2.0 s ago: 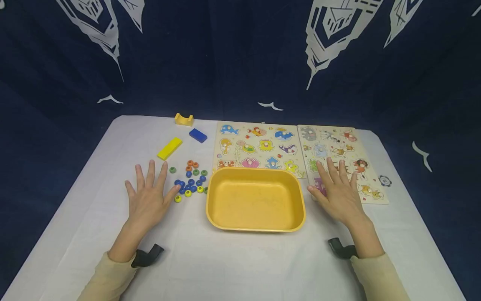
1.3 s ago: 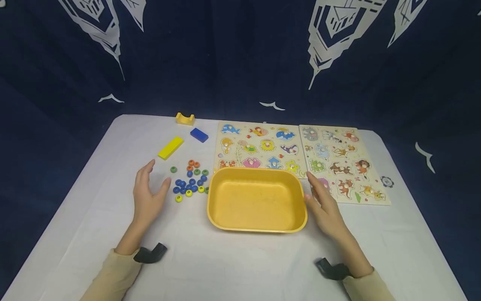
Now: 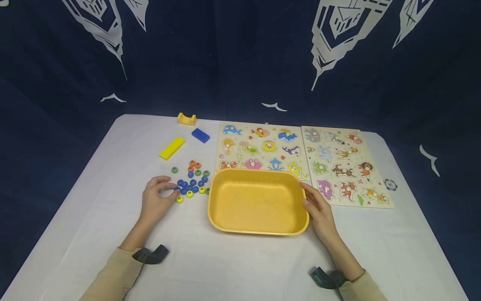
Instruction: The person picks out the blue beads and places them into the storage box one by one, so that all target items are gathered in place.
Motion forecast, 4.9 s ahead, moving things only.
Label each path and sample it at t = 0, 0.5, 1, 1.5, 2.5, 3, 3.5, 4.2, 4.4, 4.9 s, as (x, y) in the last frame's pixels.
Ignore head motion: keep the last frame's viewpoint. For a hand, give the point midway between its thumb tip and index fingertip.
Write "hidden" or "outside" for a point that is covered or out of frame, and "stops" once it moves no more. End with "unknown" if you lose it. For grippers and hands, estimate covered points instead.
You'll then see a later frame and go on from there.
blue bead: (177, 190) (220, 176) (283, 199) (290, 201) stops
blue bead: (184, 185) (184, 185) (184, 185) (184, 185) (184, 185) (184, 185) (203, 173) (279, 196) (278, 200) (282, 201)
left hand: (182, 188) (225, 177) (289, 198) (290, 203) (182, 172) (185, 182) (210, 174) (285, 197) (283, 201) (285, 197)

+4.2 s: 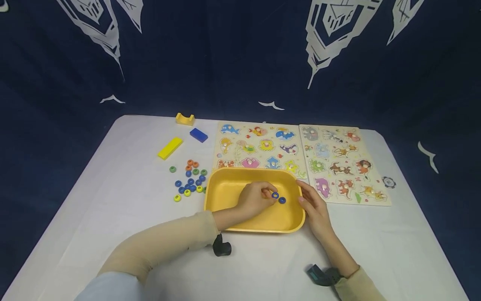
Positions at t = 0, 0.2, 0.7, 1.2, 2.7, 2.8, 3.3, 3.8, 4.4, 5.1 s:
blue bead: (178, 183) (178, 183) (178, 183) (178, 183) (213, 175) (237, 181) (271, 200) (278, 205) stops
left hand: (282, 196) (280, 199) (280, 195) (206, 170) (219, 177) (241, 183) (277, 201) (277, 199) (199, 167) (194, 174)

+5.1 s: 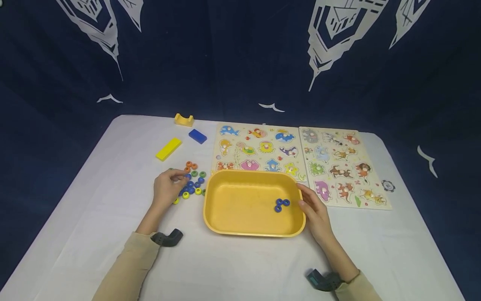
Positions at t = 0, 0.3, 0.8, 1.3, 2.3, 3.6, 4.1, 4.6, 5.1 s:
blue bead: (188, 176) (189, 177) (216, 174) (267, 195) (271, 202) stops
blue bead: (201, 181) (201, 181) (201, 181) (201, 181) (201, 181) (210, 171) (263, 199) (268, 208) (269, 209)
left hand: (193, 176) (194, 176) (221, 176) (271, 196) (224, 169) (218, 173) (268, 201) (271, 205) (237, 184)

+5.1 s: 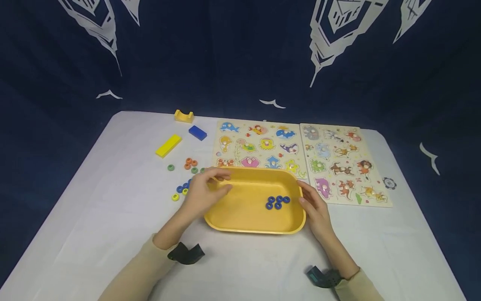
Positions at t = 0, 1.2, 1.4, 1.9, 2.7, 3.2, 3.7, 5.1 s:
blue bead: (180, 189) (180, 189) (179, 187) (236, 186) (264, 202) stops
blue bead: (186, 186) (186, 186) (186, 186) (186, 186) (186, 186) (186, 186) (186, 186) (232, 181)
left hand: (237, 181) (186, 189) (185, 186) (241, 187) (271, 201) (238, 183) (186, 177) (237, 184)

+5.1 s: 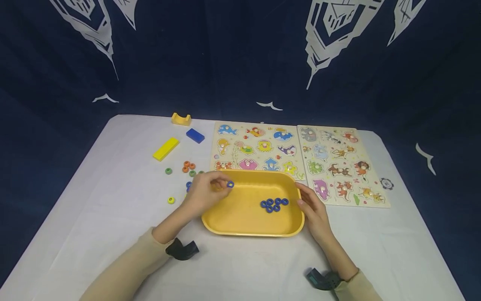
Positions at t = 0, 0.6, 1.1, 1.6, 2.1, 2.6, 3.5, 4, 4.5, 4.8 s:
blue bead: (230, 184) (259, 202) (261, 190) stops
blue bead: (189, 190) (189, 190) (189, 190) (189, 190) (190, 192) (188, 187) (260, 202) stops
left hand: (235, 187) (265, 203) (261, 198) (201, 188) (198, 192) (198, 187) (265, 201) (233, 184) (196, 182) (196, 184)

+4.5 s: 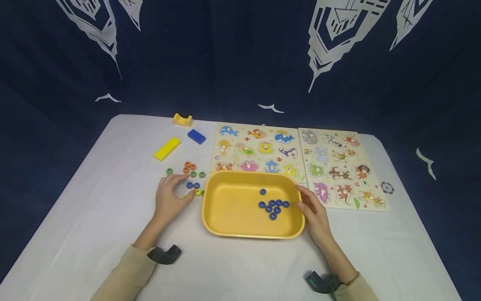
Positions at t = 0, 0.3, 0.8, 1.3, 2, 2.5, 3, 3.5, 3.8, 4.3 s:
blue bead: (189, 186) (189, 186) (187, 181) (240, 185) (255, 201) stops
blue bead: (196, 186) (196, 186) (196, 186) (196, 186) (196, 186) (196, 186) (196, 186) (196, 185) (203, 175) (249, 192)
left hand: (197, 183) (197, 185) (195, 181) (247, 186) (264, 199) (212, 178) (202, 180) (203, 184) (211, 177) (253, 191)

